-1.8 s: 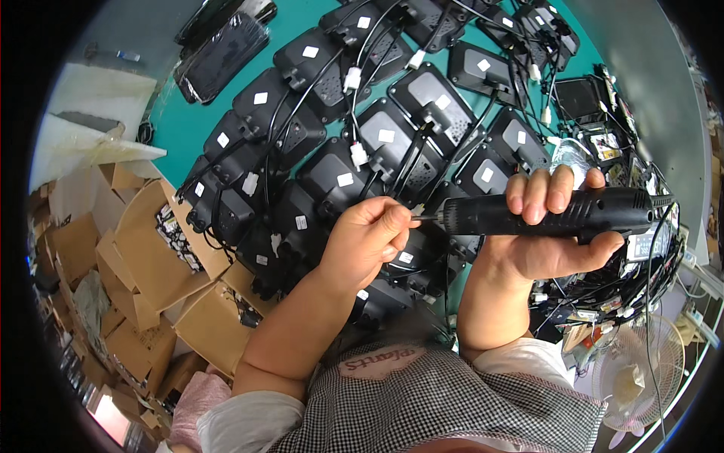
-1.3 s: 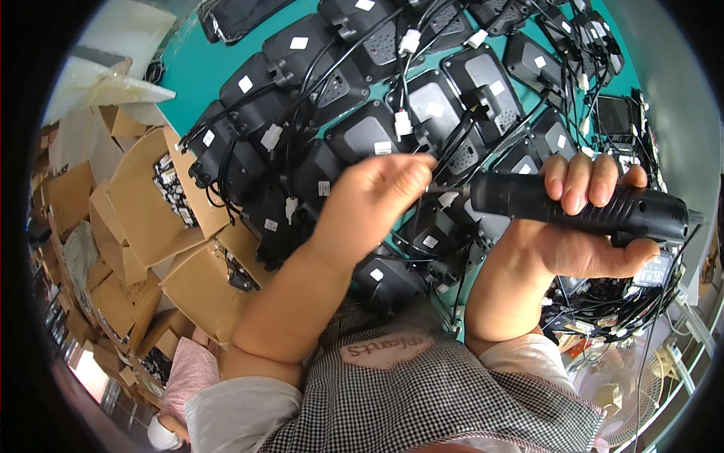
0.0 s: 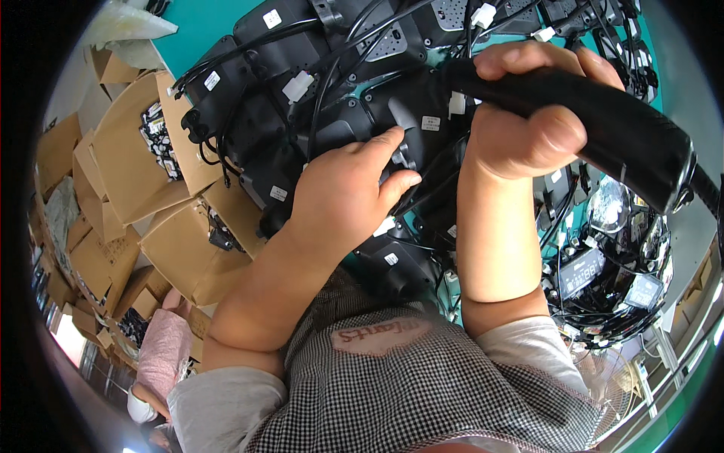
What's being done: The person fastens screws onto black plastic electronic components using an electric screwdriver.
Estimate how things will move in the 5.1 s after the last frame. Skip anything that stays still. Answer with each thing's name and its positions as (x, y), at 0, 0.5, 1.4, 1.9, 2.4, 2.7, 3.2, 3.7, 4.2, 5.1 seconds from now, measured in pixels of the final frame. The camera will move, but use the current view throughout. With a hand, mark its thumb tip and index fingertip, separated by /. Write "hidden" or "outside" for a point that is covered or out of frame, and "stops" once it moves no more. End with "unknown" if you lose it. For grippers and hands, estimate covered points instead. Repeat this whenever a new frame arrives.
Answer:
black electric screwdriver: (577, 119) (568, 64) (556, 49) (549, 81) (542, 80) (588, 98) (615, 180) (577, 200) (581, 201) (588, 201)
left hand: (407, 178)/(394, 135) (414, 183)/(398, 133) (415, 187)/(414, 140) (433, 193)/(429, 147) (434, 192)/(431, 150) (418, 186)/(411, 142) (344, 109)/(392, 122) (308, 115)/(410, 109) (387, 158)/(407, 156) (404, 156)/(422, 163)
right hand: (579, 143)/(591, 43) (526, 97)/outside (564, 86)/outside (518, 141)/(517, 23) (518, 120)/(527, 31) (556, 122)/(570, 43) (678, 283)/(701, 184) (667, 307)/(668, 190) (666, 294)/(683, 183) (669, 287)/(682, 193)

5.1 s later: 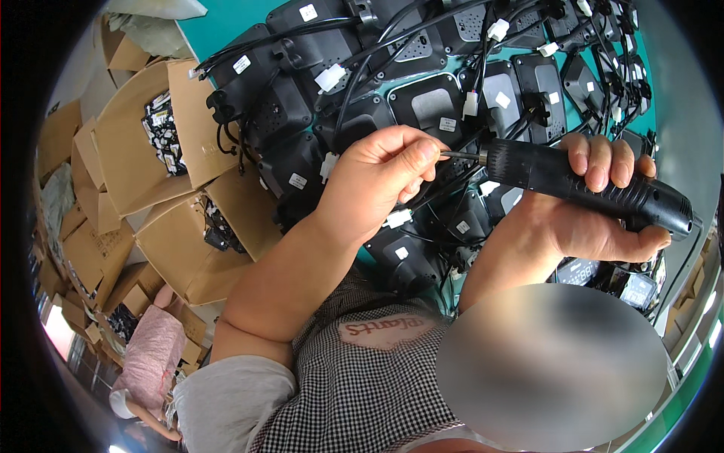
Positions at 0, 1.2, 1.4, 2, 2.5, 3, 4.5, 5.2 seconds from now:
black electric screwdriver: (583, 181) (499, 132) (495, 145) (501, 109) (579, 239) (583, 234) (570, 242) (557, 252)
left hand: (424, 142)/(439, 151) (413, 179)/(414, 140) (411, 182)/(412, 145) (417, 172)/(412, 144) (372, 134)/(455, 172) (421, 162)/(455, 177) (427, 169)/(407, 137) (426, 167)/(413, 139)
right hand: (661, 254)/(661, 167) (529, 223)/(525, 66) (503, 221)/(503, 63) (497, 138)/(498, 40) (651, 344)/(667, 247) (650, 323)/(656, 230) (584, 300)/(607, 227) (557, 311)/(590, 233)

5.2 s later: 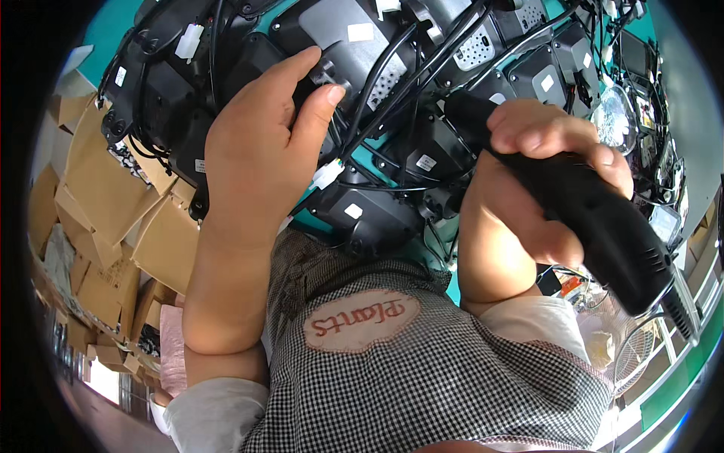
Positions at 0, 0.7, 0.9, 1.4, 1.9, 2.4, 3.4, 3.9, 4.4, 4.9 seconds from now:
black electric screwdriver: (566, 193) (605, 198) (594, 217) (584, 204) (592, 202) (596, 203) (508, 253) (483, 231) (440, 269) (566, 235)
handful of small silver screws: hidden hidden (344, 170) (346, 184) hidden hidden hidden hidden hidden (265, 176)
left hand: (335, 95)/(311, 65) (288, 95)/(350, 94) (261, 95)/(389, 89) (310, 119)/(400, 117) (376, 156)/(388, 172) (407, 177)/(399, 179) (336, 96)/(324, 56) (363, 63)/(333, 73) (336, 89)/(326, 54) (212, 123)/(296, 130)
right hand: (570, 290)/(619, 158) (677, 307)/(686, 208) (669, 339)/(697, 239) (663, 315)/(685, 210) (671, 303)/(679, 206) (677, 293)/(682, 200) (550, 386)/(613, 271) (500, 355)/(560, 222) (419, 347)/(452, 276) (646, 360)/(676, 255)

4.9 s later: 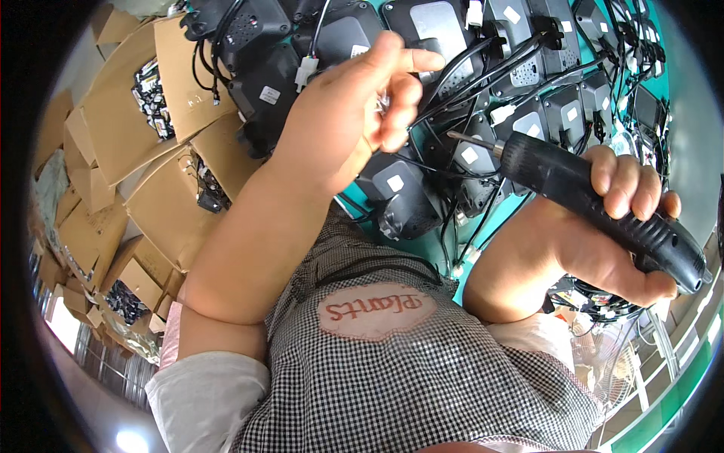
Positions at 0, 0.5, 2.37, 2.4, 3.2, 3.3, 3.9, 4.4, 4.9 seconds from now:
black electric screwdriver: (600, 206) (587, 204) (613, 145) (611, 139) (572, 35) (557, 28) (563, 22) (584, 95) (583, 93)
handful of small silver screws: (381, 103) (404, 145) hidden hidden hidden hidden hidden (328, 95) hidden
left hand: (350, 41)/(430, 75) (367, 68)/(456, 93) (412, 122)/(402, 132) (415, 124)/(402, 126) (370, 120)/(356, 87) (371, 123)/(360, 92) (376, 108)/(361, 87) (251, 36)/(375, 21) (355, 84)/(380, 83)
right hand: (662, 310)/(674, 211) (647, 316)/(666, 210) (714, 258)/(709, 132) (716, 257)/(706, 131) (644, 167)/outside (611, 161)/outside (651, 41)/outside unknown

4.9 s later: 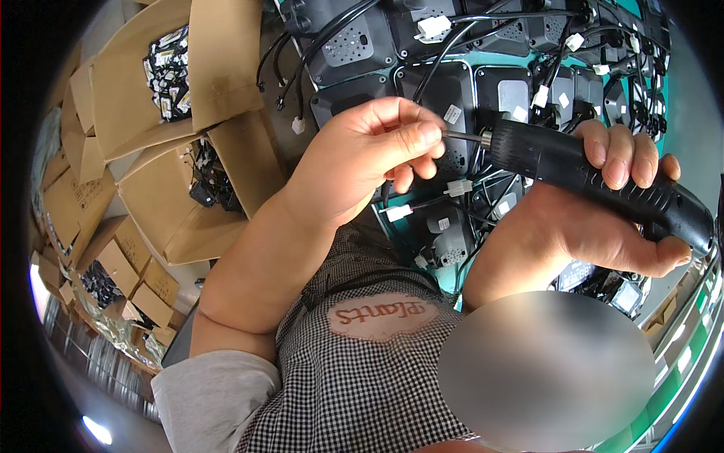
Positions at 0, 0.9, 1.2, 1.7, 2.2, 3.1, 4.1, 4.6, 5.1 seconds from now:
black electric screwdriver: (597, 176) (606, 178) (609, 175) (566, 155) (551, 140) (611, 231) (570, 229) (564, 233) (565, 246)
left hand: (425, 128)/(440, 129) (440, 113)/(458, 130) (456, 134)/(458, 131) (418, 166)/(406, 126) (420, 174)/(414, 131) (405, 97)/(460, 115) (430, 186)/(440, 185) (422, 189)/(430, 192) (450, 221)/(447, 219)
right hand: (675, 281)/(672, 179) (677, 273)/(674, 181) (683, 258)/(675, 180) (597, 300)/(643, 126) (557, 275)/(596, 85) (654, 328)/(667, 257) (625, 293)/(635, 232) (624, 296)/(630, 236) (624, 301)/(631, 244)

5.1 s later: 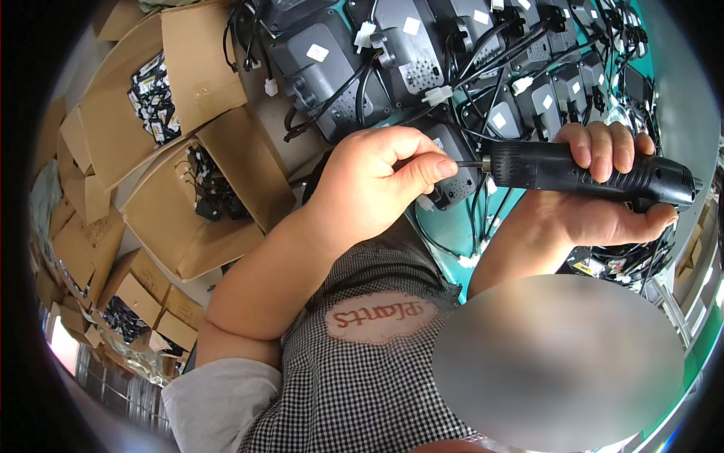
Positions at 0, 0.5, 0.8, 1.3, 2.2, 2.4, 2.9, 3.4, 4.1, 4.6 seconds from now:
black electric screwdriver: (588, 172) (587, 187) (578, 165) (564, 155) (586, 163) (574, 170) (544, 159) (541, 152) (520, 161) (489, 160)
handful of small silver screws: hidden hidden hidden hidden hidden (389, 115) (376, 148) hidden hidden hidden
left hand: (448, 163)/(447, 166) (442, 67)/(424, 62) (442, 47)/(423, 43) (450, 51)/(438, 51) (399, 46)/(405, 56) (351, 41)/(426, 64) (367, 89)/(421, 101) (391, 134)/(397, 148) (383, 66)/(378, 39) (385, 59)/(377, 40)
right hand: (669, 226)/(660, 147) (653, 258)/(648, 183) (618, 253)/(625, 159) (591, 223)/(602, 130) (646, 253)/(644, 168) (646, 278)/(663, 196) (634, 252)/(614, 143) (636, 226)/(604, 140) (579, 249)/(572, 134) (518, 254)/(536, 126)

